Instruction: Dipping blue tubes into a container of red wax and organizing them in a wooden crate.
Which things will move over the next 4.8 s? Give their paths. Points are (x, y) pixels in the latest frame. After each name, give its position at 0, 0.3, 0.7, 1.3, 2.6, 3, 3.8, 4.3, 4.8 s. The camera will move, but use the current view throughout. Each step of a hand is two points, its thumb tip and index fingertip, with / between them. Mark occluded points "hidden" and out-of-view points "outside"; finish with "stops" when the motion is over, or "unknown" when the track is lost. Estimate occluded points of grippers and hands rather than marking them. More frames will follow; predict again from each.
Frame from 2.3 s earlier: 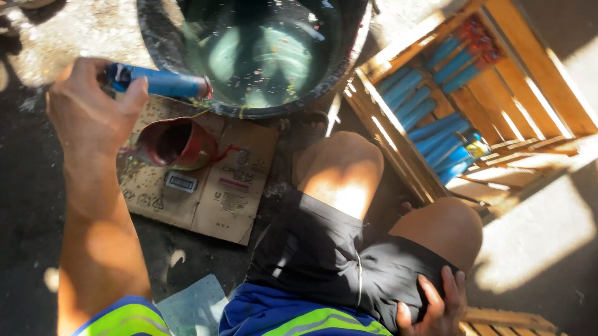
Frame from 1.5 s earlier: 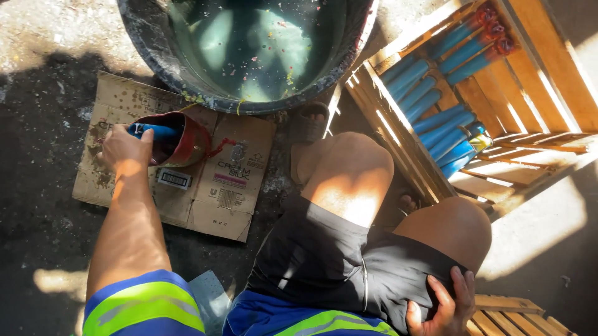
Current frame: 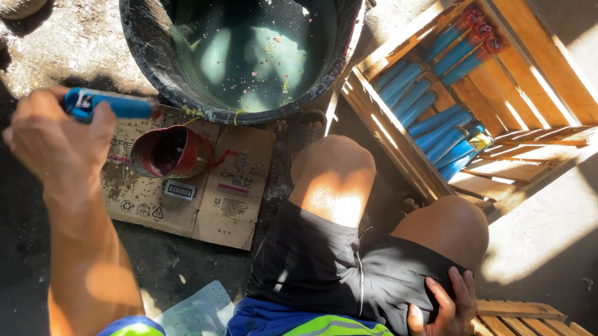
blue tube with red wax tip: (112, 105) (216, 51) (265, 61) (247, 61) (140, 115) (145, 146) (138, 143) (120, 146) (117, 149)
left hand: (90, 102)/(67, 100) (206, 47)/(184, 37) (265, 57)/(247, 45) (229, 54)/(214, 60) (126, 114)/(98, 106) (135, 142)/(114, 143) (125, 141)/(99, 140) (104, 144)/(74, 144) (99, 146)/(72, 148)

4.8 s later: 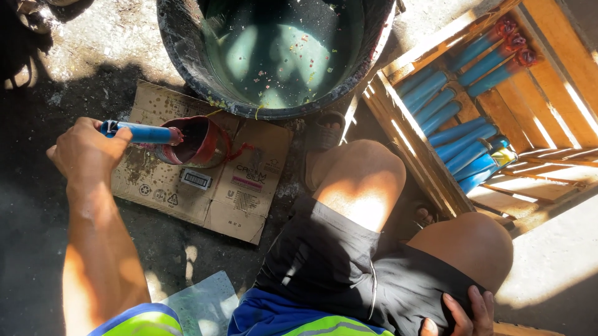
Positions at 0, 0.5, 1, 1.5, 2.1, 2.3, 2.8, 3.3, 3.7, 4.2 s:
blue tube with red wax tip: (142, 133) (131, 133) (191, 64) (287, 67) (282, 61) (273, 54) (199, 63) (164, 133) (179, 137) (143, 137)
left hand: (126, 130)/(101, 129) (117, 128)/(85, 127) (182, 58)/(154, 53) (286, 62)/(266, 46) (278, 54)/(259, 36) (269, 49)/(247, 23) (188, 60)/(160, 63) (157, 128)/(134, 134) (175, 136)/(153, 140) (128, 134)/(105, 132)

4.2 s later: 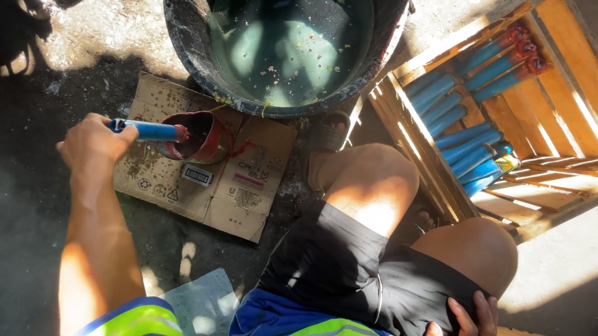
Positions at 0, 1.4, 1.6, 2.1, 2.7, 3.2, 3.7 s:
blue tube with red wax tip: (149, 131) (196, 68) (266, 54) (307, 69) (289, 52) (155, 112) (185, 130)
left hand: (133, 128)/(110, 124) (188, 61)/(161, 64) (259, 49)/(235, 36) (307, 67)/(289, 50) (285, 51)/(263, 27) (145, 108)/(113, 101) (176, 129)/(154, 129)

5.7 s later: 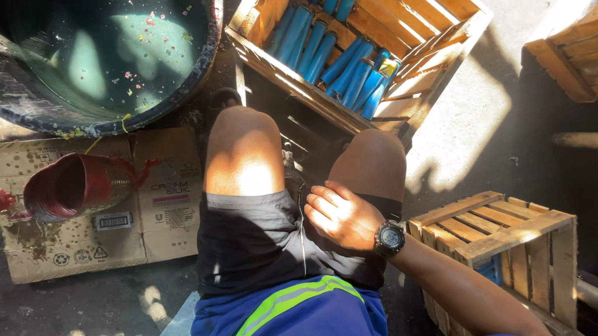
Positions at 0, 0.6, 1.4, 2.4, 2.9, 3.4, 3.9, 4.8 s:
blue tube with red wax tip: hidden outside (137, 71) outside outside (30, 196) (4, 206) outside
right hand: (313, 220)/(307, 208) (306, 219)/(299, 206) (301, 207)/(298, 195) (301, 231)/(298, 219) (292, 229)/(287, 217) (293, 226)/(285, 213) (296, 227)/(290, 216) (302, 224)/(297, 210)

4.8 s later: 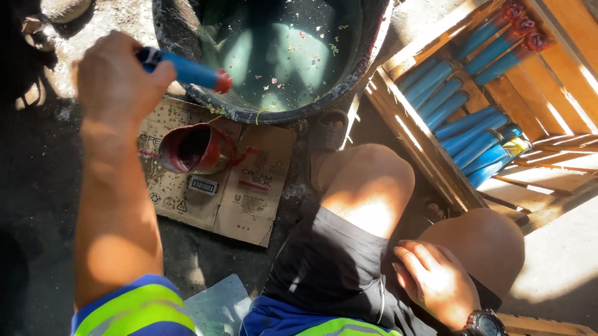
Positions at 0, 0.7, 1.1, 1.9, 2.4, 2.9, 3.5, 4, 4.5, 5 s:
blue tube with red wax tip: (187, 71) (295, 66) (270, 53) (262, 38) (376, 22) outside (574, 80) (541, 74) (531, 69) (533, 65)
left hand: (170, 64)/(141, 55) (294, 64)/(274, 48) (254, 47)/(237, 41) (226, 35)/(218, 34) (345, 29)/(331, 8) (519, 187)/(572, 154) (490, 127)/(513, 68) (467, 132)/(484, 70) (456, 139)/(465, 85) (449, 142)/(463, 87)
right hand: (398, 266)/(398, 250) (400, 246)/(402, 232) (399, 257)/(400, 243) (415, 276)/(417, 262) (472, 247)/(462, 222) outside (544, 89)/(543, 95) (520, 79)/(524, 85) (509, 73)/(530, 82) (511, 71)/(524, 82)

